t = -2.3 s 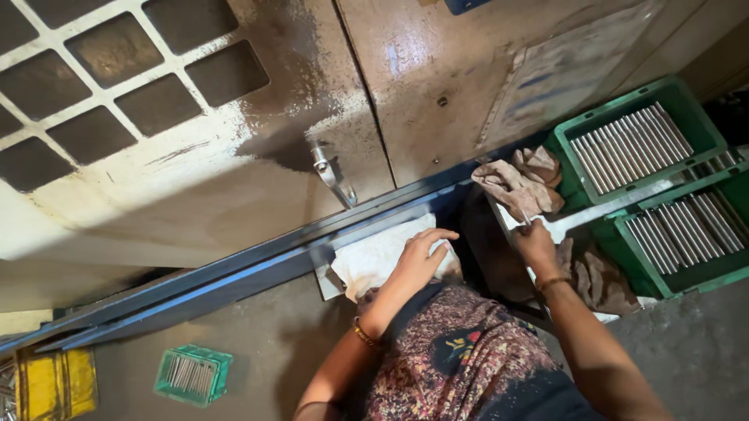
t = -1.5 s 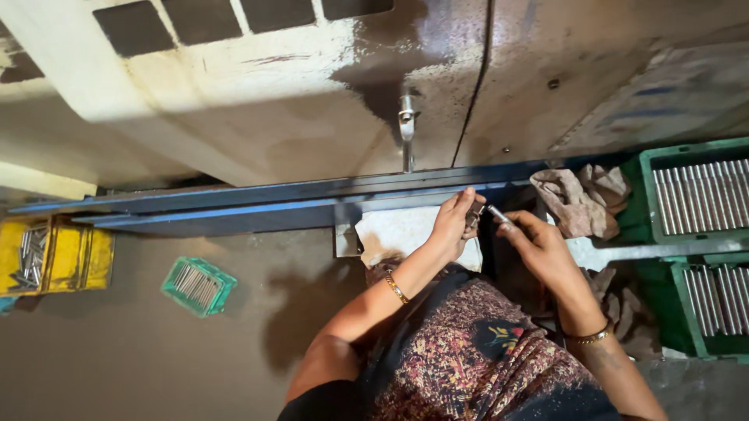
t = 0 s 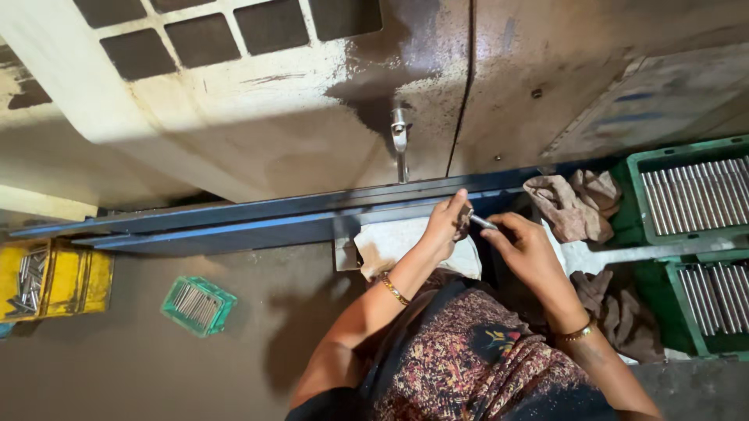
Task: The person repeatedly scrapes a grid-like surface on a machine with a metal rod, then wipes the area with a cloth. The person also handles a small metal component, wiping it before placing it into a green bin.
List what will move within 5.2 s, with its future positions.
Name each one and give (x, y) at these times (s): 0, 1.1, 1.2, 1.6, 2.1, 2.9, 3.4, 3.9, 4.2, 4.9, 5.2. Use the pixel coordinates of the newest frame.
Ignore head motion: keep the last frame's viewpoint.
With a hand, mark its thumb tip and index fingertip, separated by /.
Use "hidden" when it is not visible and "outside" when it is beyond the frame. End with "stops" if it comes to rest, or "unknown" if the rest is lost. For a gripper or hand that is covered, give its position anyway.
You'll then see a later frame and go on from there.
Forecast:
polished steel rod: (485, 225) (482, 215) (493, 211) (540, 205) (630, 187) outside outside outside stops
small flat metal gauge: (465, 219) (463, 207) (461, 208) (517, 220) (577, 240) (597, 230) stops
light beige rag: (571, 206) (571, 206) (571, 206) (571, 206) (571, 206) (571, 206) (571, 206) (571, 206) (571, 206) (577, 187) (572, 183)
left hand: (461, 193)/(465, 212) (462, 182)/(467, 200) (460, 185)/(465, 202) (511, 214)/(512, 208) (529, 95)/(550, 80) (585, 61)/(604, 17) (590, 57)/(607, 10) (596, 53)/(618, 1) (593, 54)/outside (598, 66)/(613, 6) (560, 184)/(565, 154)
right hand: (485, 235)/(489, 224) (484, 228)/(481, 219) (491, 223)/(490, 218) (520, 225)/(528, 221) (571, 249)/(580, 244) outside outside (694, 171)/(727, 141) (541, 194)/(563, 160) (592, 175)/(581, 181) (603, 184)/(587, 181)

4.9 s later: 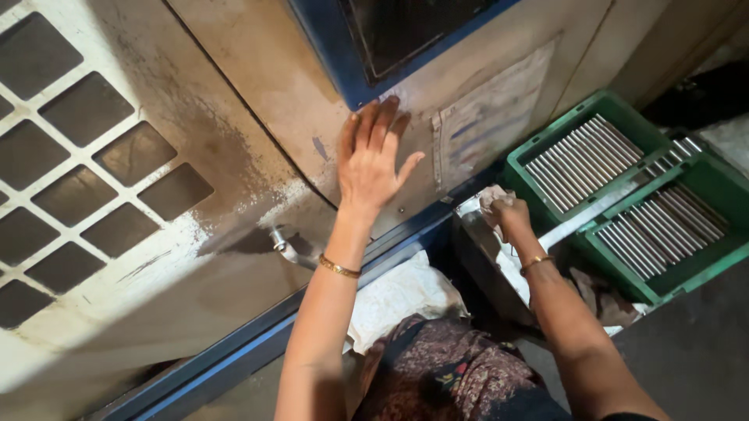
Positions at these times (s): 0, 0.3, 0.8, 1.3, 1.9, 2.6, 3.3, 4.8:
light beige rag: (491, 208) (477, 220) (485, 237) (447, 228) (451, 228) (463, 247) (496, 206) (485, 197)
dark brown rag: (602, 298) (602, 298) (602, 298) (602, 298) (602, 298) (602, 298) (602, 298) (462, 238)
left hand: (423, 158)/(405, 118) (462, 239)/(454, 208) (483, 238)/(486, 227) (451, 237)/(452, 221) (456, 229)/(465, 221) (470, 248)/(477, 245) (447, 256)/(460, 252) (438, 224)/(453, 221)
right hand: (492, 199)/(489, 207) (495, 219)/(484, 219) (495, 220)/(471, 215) (451, 245)/(459, 215) (434, 256)/(444, 226) (449, 274)/(452, 239) (497, 216)/(509, 194) (641, 232)/(671, 225)

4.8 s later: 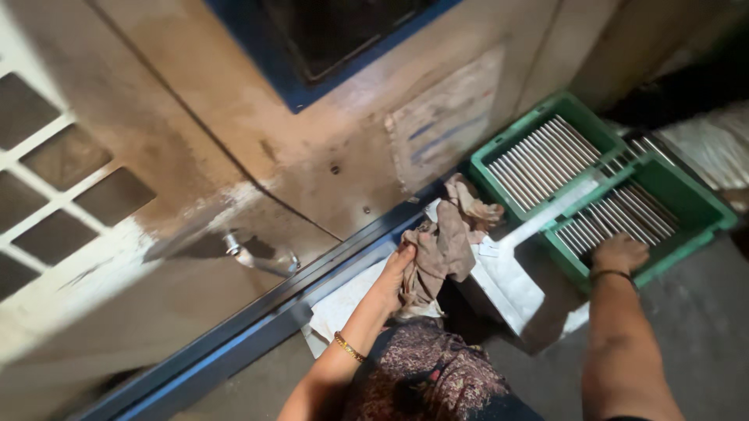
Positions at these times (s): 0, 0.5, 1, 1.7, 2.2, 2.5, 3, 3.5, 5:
dark brown rag: (437, 254) (402, 242) (420, 251) (294, 256) (379, 283) (372, 297) (395, 321) (409, 296) (461, 329)
polished steel rod: hidden (597, 227) (376, 227) (387, 282) (370, 238) (410, 254) (434, 260) hidden (334, 265)
left hand: (411, 244)/(427, 239) (368, 235)/(402, 234) (401, 243)/(408, 227) (286, 224)/(294, 218) (378, 257)/(384, 257) (384, 278)/(380, 260) (415, 301)/(401, 291) (402, 264)/(426, 259) (332, 314)/(335, 291)
right hand: (605, 238)/(631, 231) (609, 238)/(616, 243) (424, 263)/(418, 240) (418, 300)/(419, 313) (404, 278)/(402, 244) (432, 252)/(431, 241) (469, 229)/(448, 237) (411, 291)/(417, 259) (342, 242)/(336, 218)

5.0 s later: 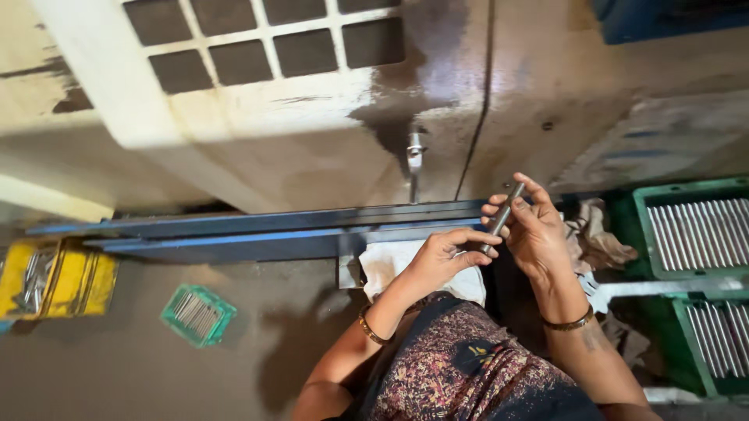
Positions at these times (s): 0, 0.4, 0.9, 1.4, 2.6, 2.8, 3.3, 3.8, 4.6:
polished steel rod: (502, 216) (453, 214) (390, 217) hidden (362, 102) (393, 37) (391, 30) (397, 37) (390, 41)
left hand: (486, 258)/(497, 240) (448, 240)/(455, 234) (380, 218)/(385, 214) (314, 197)/(315, 194) (251, 142)/(256, 127) (260, 110)/(265, 91) (324, 63)/outside stops
right hand: (518, 200)/(517, 176) (454, 222)/(451, 185) (383, 220)/(381, 214) (333, 207)/(328, 186) (337, 104)/(351, 87) (362, 41)/(387, 16) (360, 33)/(387, 8) (369, 27)/(385, 19) (363, 29)/(369, 19)

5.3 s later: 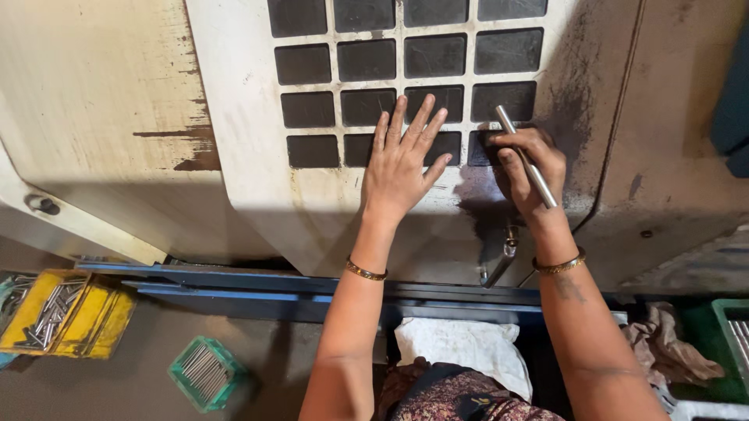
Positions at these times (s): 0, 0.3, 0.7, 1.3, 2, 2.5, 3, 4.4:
polished steel rod: (525, 157) (524, 157) (524, 158) (522, 160) (512, 159) (513, 173) (501, 183) (515, 175)
right hand: (502, 147)/(500, 139) (500, 147)/(500, 139) (498, 148)/(498, 141) (495, 148)/(495, 142) (486, 150)/(487, 139) (486, 166)/(485, 155) (469, 185)/(470, 167) (486, 169)/(484, 151)

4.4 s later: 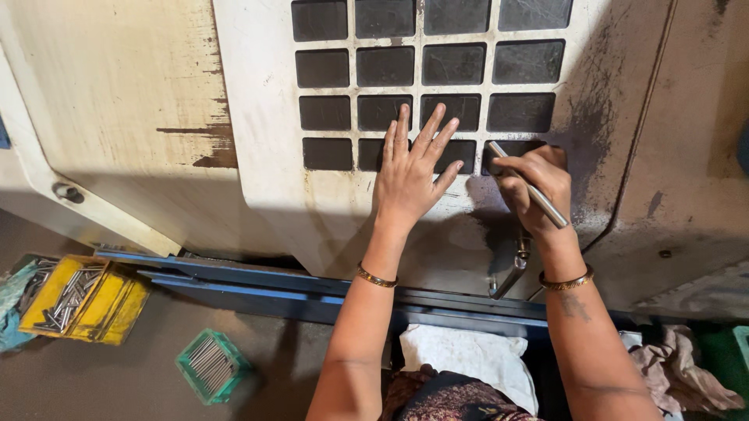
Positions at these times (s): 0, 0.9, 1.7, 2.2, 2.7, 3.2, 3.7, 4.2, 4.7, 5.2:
polished steel rod: (528, 185) (516, 183) (519, 189) (498, 261) (501, 275) (531, 267) (660, 214) (648, 177) (647, 181) (650, 184)
left hand: (460, 164)/(455, 117) (460, 163)/(456, 117) (465, 199)/(464, 165) (451, 280)/(470, 259) (458, 309)/(472, 296) (468, 285)/(479, 277) (494, 235)/(509, 224) (534, 169)/(533, 117) stops
right hand: (499, 178)/(497, 160) (479, 188)/(488, 159) (497, 200)/(504, 176) (481, 256)/(479, 251) (563, 235)/(525, 248) (539, 255)/(504, 261) (649, 201)/(632, 177) (631, 167)/(630, 149) (629, 173)/(627, 151) (633, 174)/(627, 155)

